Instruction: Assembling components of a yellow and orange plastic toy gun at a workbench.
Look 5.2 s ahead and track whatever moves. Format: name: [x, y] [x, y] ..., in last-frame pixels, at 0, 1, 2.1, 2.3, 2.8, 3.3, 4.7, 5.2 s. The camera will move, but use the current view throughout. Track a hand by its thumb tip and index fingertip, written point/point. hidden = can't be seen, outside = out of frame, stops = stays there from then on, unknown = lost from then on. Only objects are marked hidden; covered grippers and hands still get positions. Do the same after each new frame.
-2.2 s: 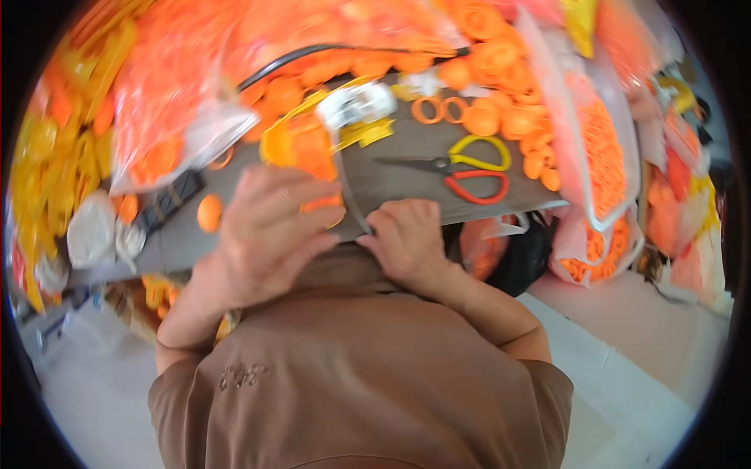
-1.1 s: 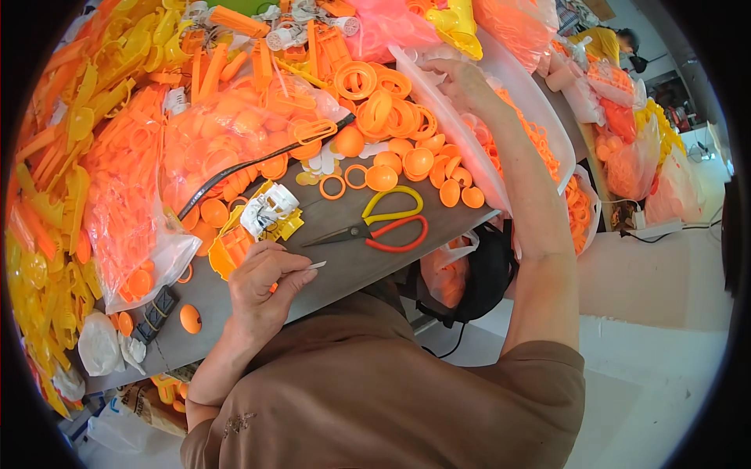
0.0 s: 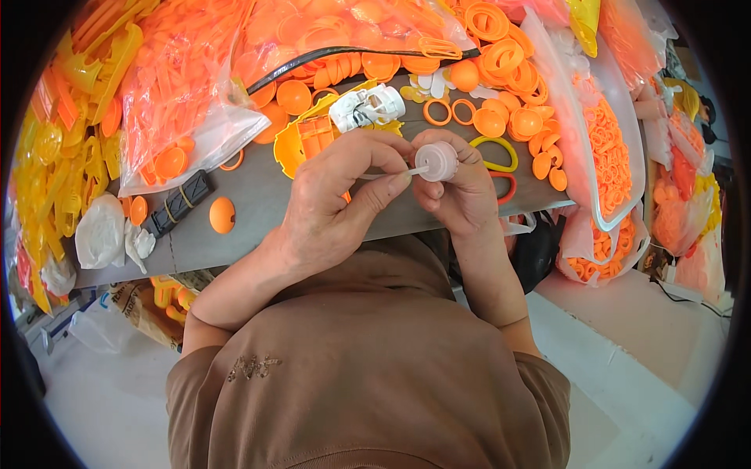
yellow toy gun half with orange battery box and white mechanism: [329, 129] [329, 129] [329, 129] [329, 129] [329, 129] [329, 129] [329, 149] [327, 155]
thin translucent tube: [405, 174] [396, 163] [363, 175] [383, 169] [426, 157] [398, 164] [392, 162] [388, 163]
translucent white plastic cap: [437, 162] [413, 164] [391, 181] [402, 201] [386, 149] [384, 147] [376, 128] [372, 130]
left hand: [399, 180]/[400, 172] [389, 167]/[393, 165] [395, 207]/[395, 167] [396, 214]/[404, 186] [380, 161]/[385, 138] [381, 170]/[383, 129] [364, 138]/[379, 114] [361, 133]/[370, 111]
right hand: [444, 154]/[421, 134] [421, 154]/[412, 141] [421, 179]/[414, 170] [406, 200]/[402, 193] [463, 179]/[460, 171] [398, 143]/[390, 151] [395, 144]/[389, 125] [394, 158]/[382, 129]

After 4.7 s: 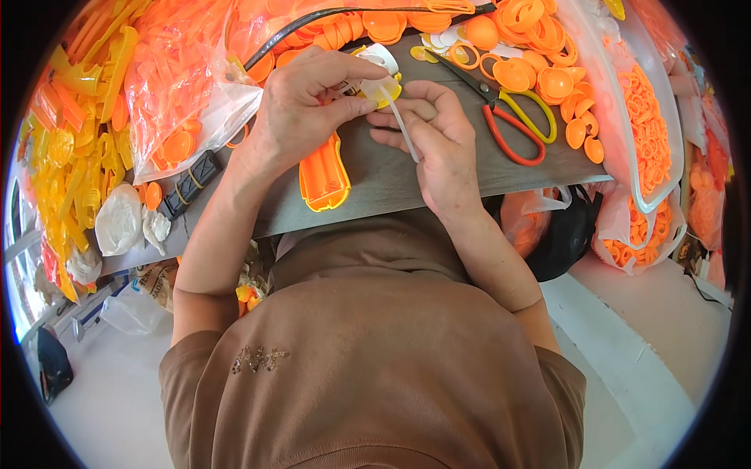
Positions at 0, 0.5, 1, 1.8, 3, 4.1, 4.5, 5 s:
yellow toy gun half with orange battery box and white mechanism: [334, 117] [332, 124] [333, 128] [350, 119] [362, 112] stops
thin translucent tube: [402, 127] [398, 128] [421, 121] hidden [440, 144] stops
translucent white plastic cap: [378, 89] [373, 92] [374, 97] [405, 113] [419, 115] stops
orange ring trigger: hidden hidden hidden hidden hidden [375, 152] [376, 156] [390, 142]
left hand: [370, 102]/[384, 76] [366, 97]/[374, 73] [370, 107]/[382, 84] [345, 177]/[326, 111] [345, 168]/[324, 104] [360, 136]/[361, 129] [368, 151]/[363, 150] [350, 155]/[346, 105]
right hand: [407, 108]/[401, 88] [405, 123]/[391, 93] [412, 132]/[398, 93] [396, 126]/[427, 79] [648, 94]/[641, 94] [397, 171]/[380, 151] [389, 185]/[389, 150] [405, 161]/[399, 148]

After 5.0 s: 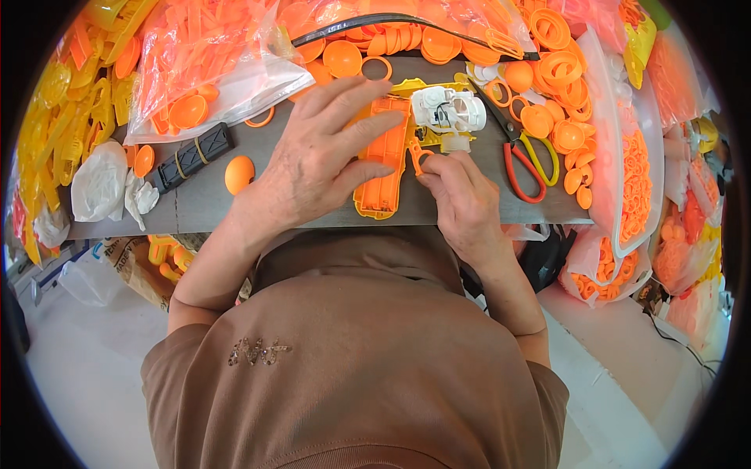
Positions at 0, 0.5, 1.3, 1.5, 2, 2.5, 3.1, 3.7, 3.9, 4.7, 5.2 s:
orange ring trigger: [422, 158] [416, 160] [418, 157] [417, 156] [409, 155] [401, 156] [387, 167] [392, 162] [400, 146] stops
black battery pack with rubber bands: [191, 157] [191, 157] [191, 157] [192, 159] [279, 70] [361, 40] [339, 87] [254, 52] [208, 143] [182, 156] [182, 156]
left hand: [383, 163]/[396, 114] [367, 162]/[408, 136] [191, 174]/[171, 140] [181, 181]/[163, 153] [280, 103]/[300, 59] [380, 80]/[375, 50] [372, 112]/[344, 76] [261, 87]/[272, 46] [206, 178]/[199, 111] [197, 218]/[188, 208] [244, 210]/[230, 189]
right hand: [427, 178]/[429, 166] [422, 174]/[425, 167] [403, 219]/[408, 176] [382, 232]/[387, 179] [374, 217]/[376, 181] [369, 220]/[373, 184] [370, 209]/[368, 184] [372, 215]/[370, 185] [370, 214]/[372, 181] [377, 229]/[367, 199] [412, 162]/[402, 132]

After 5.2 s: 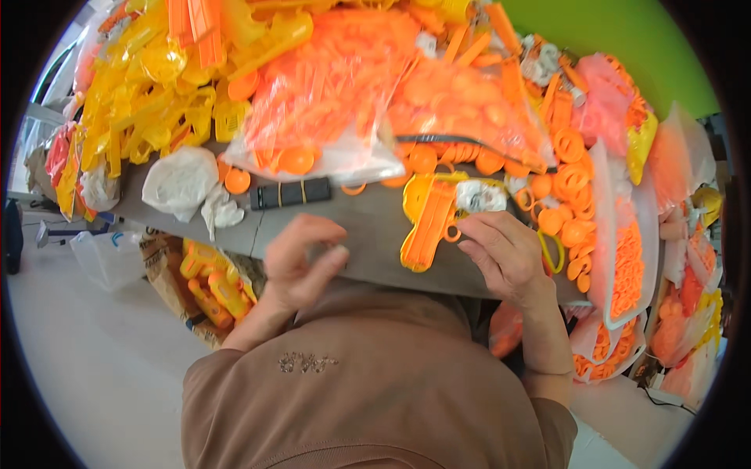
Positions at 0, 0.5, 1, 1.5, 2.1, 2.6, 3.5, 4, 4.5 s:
yellow vented toy gun shell half: hidden hidden hidden hidden hidden hidden [136, 160] [384, 209] [435, 177]
left hand: [339, 253]/[335, 234] [356, 150]/[354, 131] [409, 216]/[413, 197] [417, 234]/[418, 215] [266, 74]/[259, 55] [152, 88]/[142, 86] [90, 165]/[92, 134] [412, 258]/[357, 155] [422, 213]/[412, 143]
right hand: [466, 244]/[466, 224] [472, 146]/[470, 124] [558, 109]/[542, 81] [520, 77]/[510, 53] [480, 104]/[472, 86] [476, 142]/[463, 121] [390, 193]/[369, 132] [398, 307]/[395, 261] [494, 256]/[496, 241]

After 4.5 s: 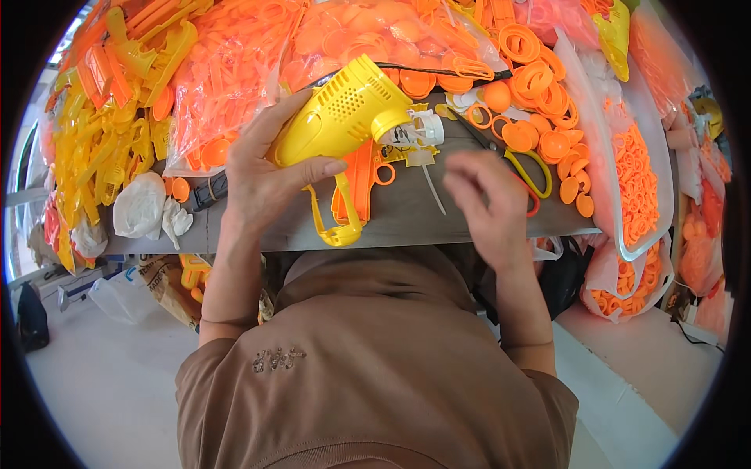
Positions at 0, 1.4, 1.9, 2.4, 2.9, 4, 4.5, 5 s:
yellow toy gun half with orange battery box and white mechanism: [375, 150] [375, 150] [375, 150] [375, 150] [361, 178] [353, 179] [379, 202] [383, 220]
yellow vented toy gun shell half: [338, 120] [334, 128] [383, 134] [386, 136] [389, 143] [381, 146] [331, 195] [342, 201]
left hand: [334, 163]/[301, 95] [319, 171]/[317, 109] [371, 170]/[364, 104] [372, 171]/[372, 110] [373, 175]/[379, 114] [366, 183]/[369, 117] [338, 262]/[352, 185] [352, 241]/[351, 173]
right hand: [444, 191]/[441, 172] [405, 143]/[405, 133] [481, 166]/[477, 154] [462, 176]/[459, 167] [438, 169]/[445, 142] [416, 171]/[433, 130] [396, 243]/[414, 144] [360, 288]/[370, 146]

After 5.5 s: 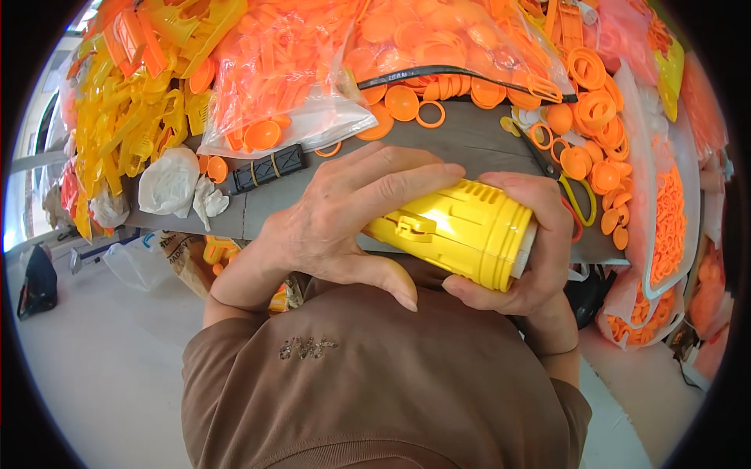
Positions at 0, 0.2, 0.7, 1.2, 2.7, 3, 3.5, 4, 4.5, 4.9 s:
yellow toy gun half with orange battery box and white mechanism: [452, 254] [458, 252] [426, 246] [434, 238] [435, 276] [433, 269] [432, 262] [441, 261] [438, 286] [433, 269]
yellow vented toy gun shell half: [464, 215] [464, 216] [440, 203] [446, 200] [428, 238] [428, 228] [443, 218] [441, 223] [445, 246] [439, 228]
left hand: [426, 263]/[445, 167] [429, 259]/[440, 173] [328, 174]/[395, 144] [339, 158]/[400, 149] [387, 269]/[407, 237] [375, 255]/[400, 232] [377, 251]/[411, 222] [384, 255]/[406, 195] [400, 277]/[411, 222] [380, 255]/[405, 202]
right hand: [439, 279]/[500, 184] [437, 280]/[506, 185] [421, 280]/[510, 199] [429, 275]/[516, 193] [455, 286]/[453, 190] [448, 276]/[450, 186] [444, 274]/[463, 183] [460, 292]/[505, 189] [449, 324]/[529, 234] [440, 310]/[520, 222]

